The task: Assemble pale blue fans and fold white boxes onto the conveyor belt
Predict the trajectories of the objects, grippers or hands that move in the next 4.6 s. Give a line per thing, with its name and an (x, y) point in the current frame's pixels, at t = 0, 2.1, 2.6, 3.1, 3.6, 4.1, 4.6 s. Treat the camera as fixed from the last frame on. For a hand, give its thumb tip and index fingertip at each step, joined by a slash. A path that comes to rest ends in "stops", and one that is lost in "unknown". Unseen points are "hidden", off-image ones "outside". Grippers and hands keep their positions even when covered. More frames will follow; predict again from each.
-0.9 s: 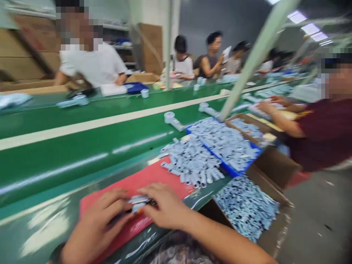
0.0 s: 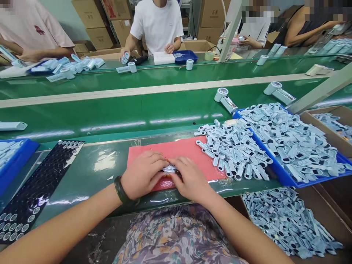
pale blue handheld fan body: (167, 170) (160, 97) stops
pale blue handheld fan body: hidden hidden (169, 155) (157, 148) (154, 148) (157, 165) (162, 165)
pale blue handle cover with black oval: (170, 169) (163, 103) stops
pale blue handle cover with black oval: hidden (164, 148) (194, 145) (166, 150) (160, 148) (162, 164) (166, 164)
right hand: (169, 174)/(165, 163) (165, 160)/(164, 155) (199, 150)/(196, 149) (174, 155)/(172, 156) (173, 159)/(171, 157) (169, 173)/(165, 161) (166, 170)/(163, 158)

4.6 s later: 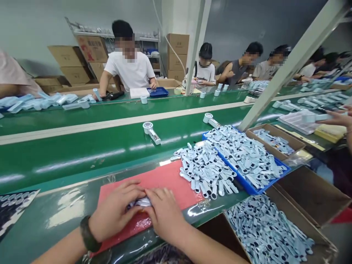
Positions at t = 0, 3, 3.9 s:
pale blue handheld fan body: (139, 203) (151, 123) (151, 123)
pale blue handheld fan body: hidden (104, 168) (123, 184)
pale blue handle cover with black oval: (142, 202) (154, 126) (154, 126)
pale blue handle cover with black oval: hidden (162, 179) (140, 185)
left hand: (142, 204)/(148, 197) (129, 183)/(144, 175) (144, 189)/(147, 183)
right hand: (147, 207)/(143, 192) (166, 181)/(161, 178) (150, 182)/(151, 186)

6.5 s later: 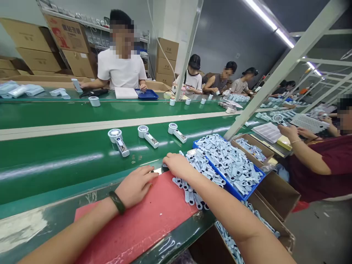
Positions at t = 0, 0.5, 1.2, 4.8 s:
left hand: (148, 180)/(159, 176) (158, 177)/(165, 170) (156, 175)/(163, 172) unknown
right hand: (170, 164)/(165, 164) (200, 164)/(192, 166) (174, 161)/(176, 158) (148, 187)/(146, 182)

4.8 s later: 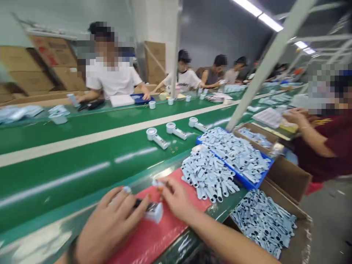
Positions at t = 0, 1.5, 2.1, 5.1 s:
pale blue handheld fan body: hidden (153, 228) (152, 225) (140, 144)
pale blue handle cover with black oval: (159, 184) (159, 222) (155, 223) (144, 148)
right hand: (158, 190)/(155, 185) (158, 238)/(146, 220) (157, 236)/(146, 221) (182, 212)/(181, 206)

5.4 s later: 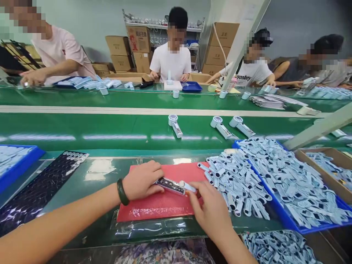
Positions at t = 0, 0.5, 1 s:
pale blue handheld fan body: (165, 184) (158, 181) (162, 189)
pale blue handle cover with black oval: (188, 187) (164, 181) (167, 188)
left hand: (164, 190)/(161, 181) (162, 181)/(165, 181) (155, 194)/(163, 186)
right hand: (190, 190)/(188, 186) (167, 183)/(166, 181) (164, 199)/(164, 179)

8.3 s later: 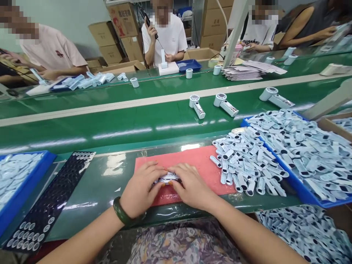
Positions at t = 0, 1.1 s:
left hand: (161, 180)/(169, 174) (159, 187)/(167, 173)

